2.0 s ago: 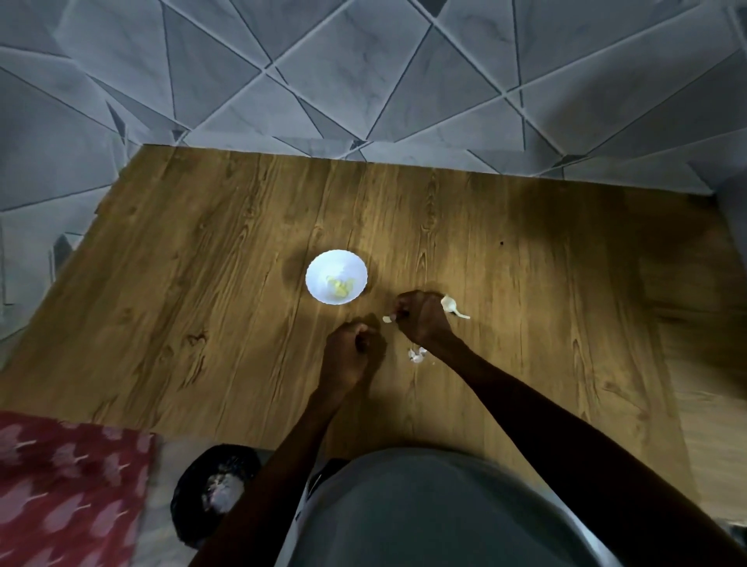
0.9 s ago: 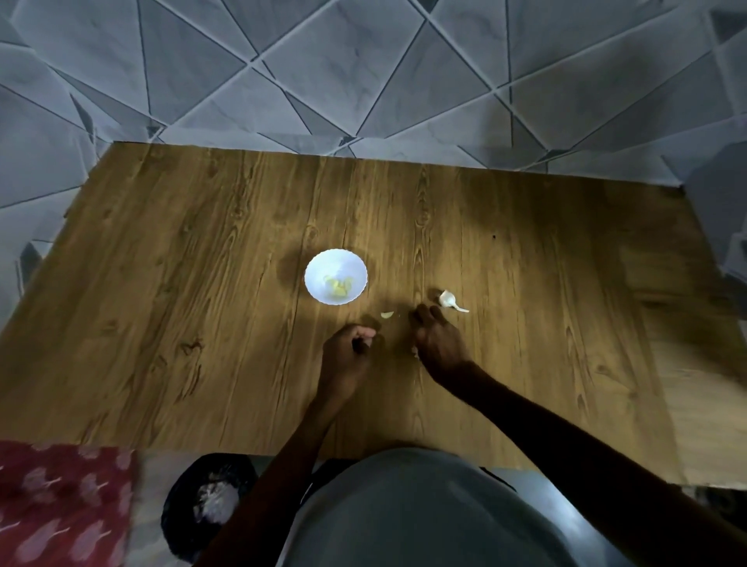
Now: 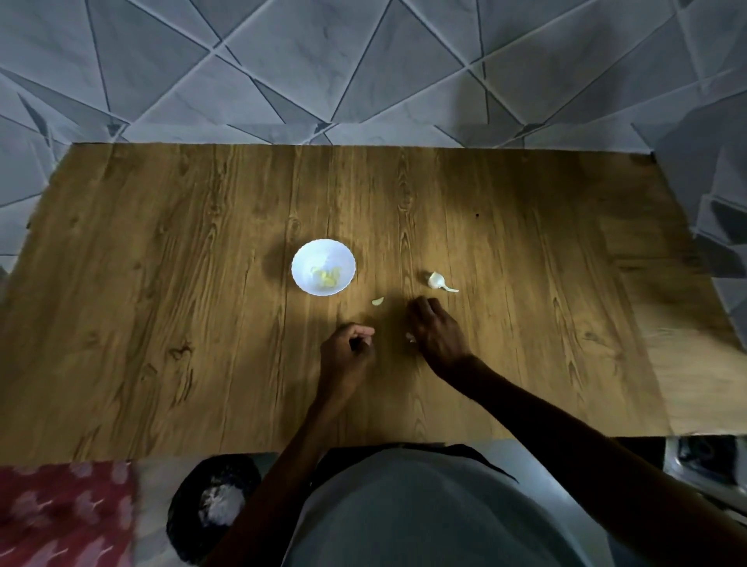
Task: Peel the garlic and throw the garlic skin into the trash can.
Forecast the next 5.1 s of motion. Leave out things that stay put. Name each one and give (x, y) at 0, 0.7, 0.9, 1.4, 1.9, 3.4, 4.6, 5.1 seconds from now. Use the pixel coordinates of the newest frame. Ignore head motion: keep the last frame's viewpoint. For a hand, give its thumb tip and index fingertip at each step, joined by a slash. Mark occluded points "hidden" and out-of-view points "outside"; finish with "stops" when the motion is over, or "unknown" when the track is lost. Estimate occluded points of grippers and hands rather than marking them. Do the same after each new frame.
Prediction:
bunch of garlic skins: (411, 338) (395, 340) (390, 341) (376, 343) (307, 355) (352, 349) (355, 356) (390, 361)
left hand: (365, 340)/(374, 332) (372, 341)/(381, 334) (376, 328)/(385, 325) (376, 323)/(388, 316) (307, 330)/(323, 321) (346, 327)/(359, 317) (349, 334)/(362, 326) (387, 344)/(400, 333)
right hand: (416, 339)/(416, 315) (409, 339)/(412, 342) (416, 326)/(413, 332) (406, 314)/(392, 316) (403, 364)/(403, 351) (419, 345)/(425, 337) (418, 345)/(420, 334) (392, 350)/(390, 353)

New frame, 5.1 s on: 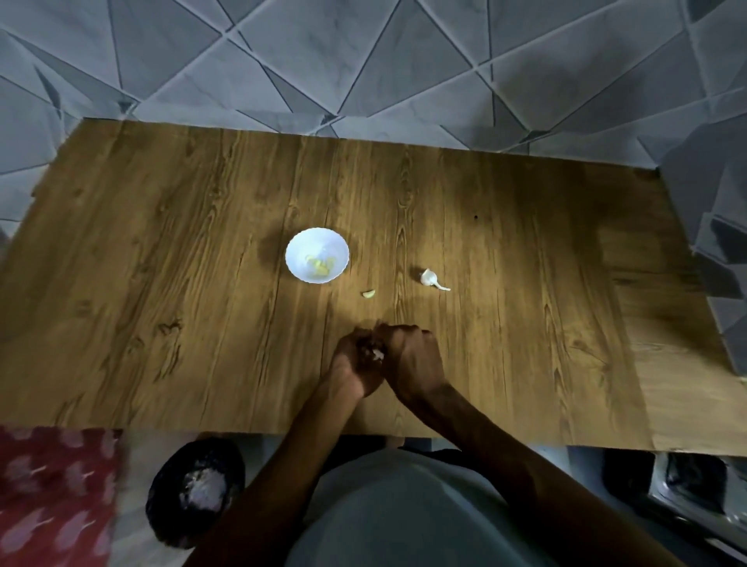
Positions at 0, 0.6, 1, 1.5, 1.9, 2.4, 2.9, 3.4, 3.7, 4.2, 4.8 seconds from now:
bunch of garlic skins: (376, 353) (224, 445) (117, 510) (161, 513) hidden hidden hidden hidden hidden hidden hidden
left hand: (373, 335)/(386, 325) (318, 367)/(312, 363) (104, 494)/(107, 481) (142, 525)/(161, 502) (135, 519)/(150, 505) (54, 540)/(64, 522) (335, 343)/(339, 332) (367, 284)/(368, 276) (311, 254)/(318, 260) (393, 271)/(400, 267) (424, 289)/(423, 274)
right hand: (377, 341)/(375, 344) (292, 390)/(286, 390) (107, 496)/(72, 506) (150, 535)/(151, 528) (171, 494)/(174, 502) (97, 513)/(76, 515) (387, 341)/(378, 336) (405, 291)/(397, 288) (398, 280)/(389, 276) (427, 271)/(426, 270) (428, 282)/(429, 272)

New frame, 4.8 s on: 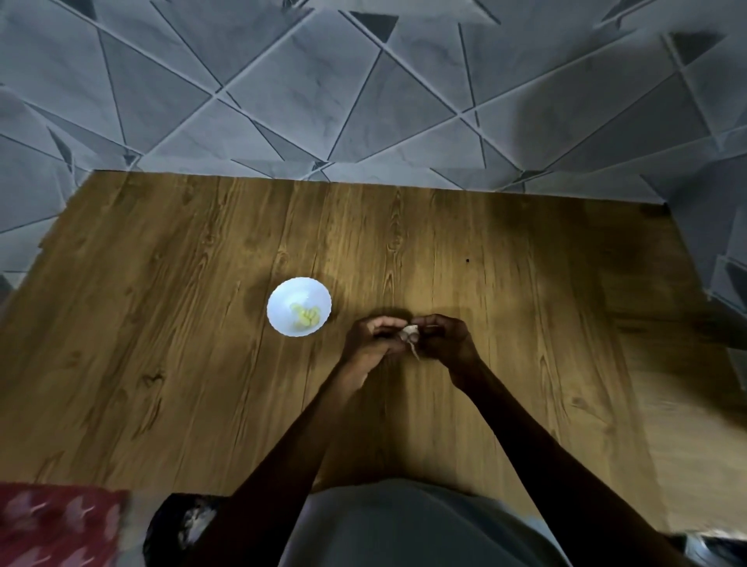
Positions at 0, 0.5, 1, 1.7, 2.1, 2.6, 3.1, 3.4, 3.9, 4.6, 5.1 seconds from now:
garlic clove: hidden hidden hidden hidden hidden (386, 354) hidden hidden hidden (381, 381) (375, 372)
left hand: (407, 342)/(407, 326) (421, 333)/(418, 318) (420, 332)/(416, 324) (415, 340)/(408, 332) (403, 343)/(405, 336) (385, 353)/(392, 349) (378, 377)/(378, 360) (379, 398)/(368, 354) (378, 396)/(365, 356) (371, 380)/(376, 365) (367, 391)/(373, 379)
right hand: (410, 335)/(412, 325) (424, 332)/(421, 321) (420, 340)/(419, 328) (418, 350)/(414, 343) (415, 346)/(415, 343) (420, 335)/(413, 329) (401, 373)/(402, 375) (403, 379)/(411, 362) (394, 383)/(401, 363) (393, 377)/(395, 376) (392, 374)/(385, 378)

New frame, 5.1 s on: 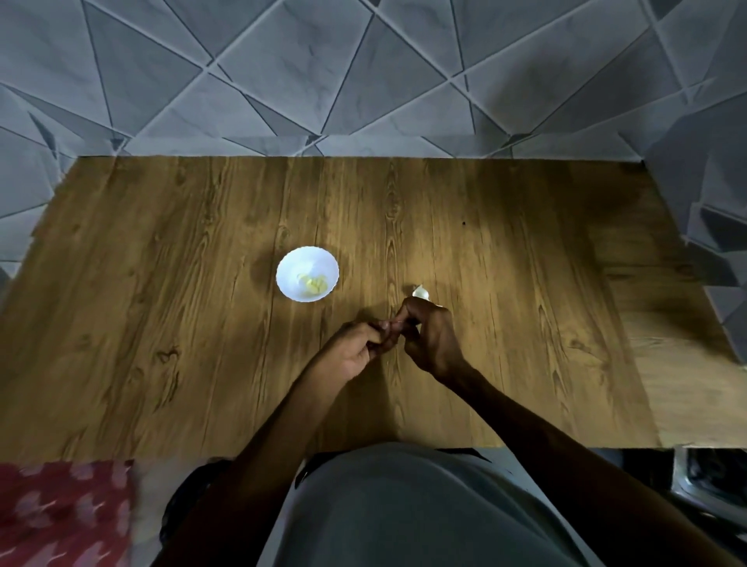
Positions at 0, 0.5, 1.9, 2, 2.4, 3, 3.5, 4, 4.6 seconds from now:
garlic clove: (389, 326) (393, 319) (393, 322) (393, 321) (390, 321) (386, 316) (391, 313) (390, 304) (392, 304)
left hand: (382, 346)/(388, 333) (386, 321)/(389, 322) (393, 327)/(389, 324) (390, 327)/(390, 325) (376, 325)/(383, 326) (379, 314)/(383, 315) (381, 320)/(387, 312) (382, 314)/(389, 308) (380, 310)/(387, 302)
right hand: (405, 326)/(400, 329) (398, 332)/(395, 322) (408, 324)/(404, 323) (405, 321)/(399, 321) (395, 327)/(392, 325) (404, 314)/(399, 314) (395, 315)/(396, 310) (398, 302)/(396, 299) (401, 309)/(396, 308)

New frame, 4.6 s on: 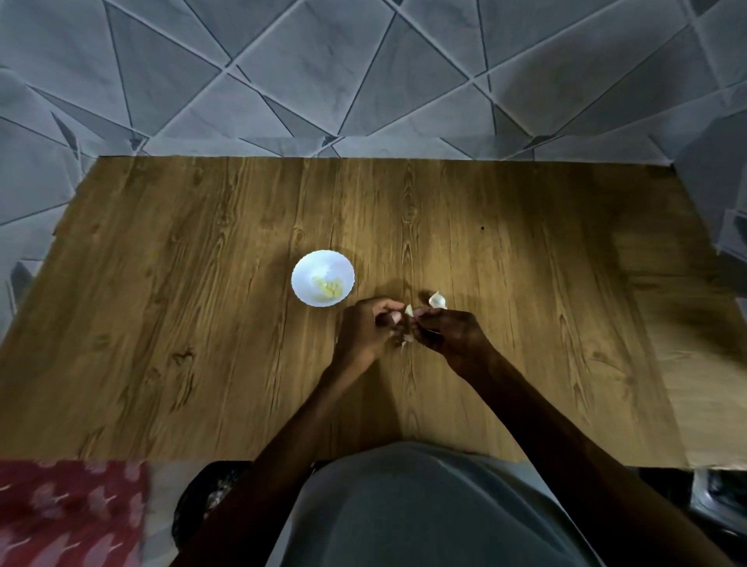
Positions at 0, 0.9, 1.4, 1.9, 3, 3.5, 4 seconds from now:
garlic clove: (409, 311) (409, 311) (408, 312) (406, 311) (407, 308) (412, 320) (369, 307)
left hand: (397, 317)/(403, 309) (405, 319)/(402, 311) (403, 321)/(401, 311) (404, 320)/(399, 310) (400, 310)/(400, 304) (384, 344)/(392, 339) (351, 347)/(354, 342)
right hand: (417, 317)/(413, 315) (410, 315)/(409, 304) (409, 315)/(412, 307) (408, 315)/(410, 310) (407, 309)/(413, 300) (416, 323)/(417, 317) (376, 303)/(368, 301)

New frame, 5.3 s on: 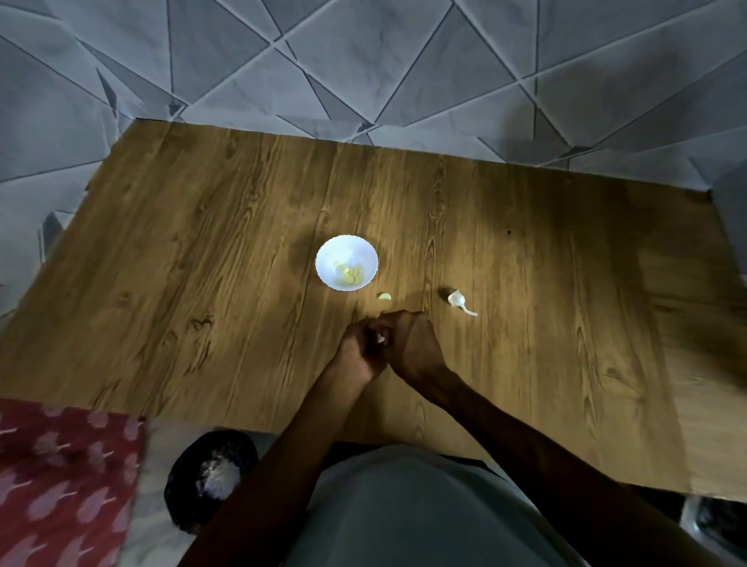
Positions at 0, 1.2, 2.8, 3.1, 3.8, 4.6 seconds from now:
bunch of garlic skins: (381, 338) (355, 357) (180, 509) hidden hidden hidden
left hand: (376, 324)/(391, 320) (354, 341)/(367, 339) (169, 511)/(182, 489) (164, 508)/(177, 496) (139, 476)/(144, 467) (391, 303)/(395, 300)
right hand: (383, 332)/(372, 334) (431, 348)/(427, 344) unknown

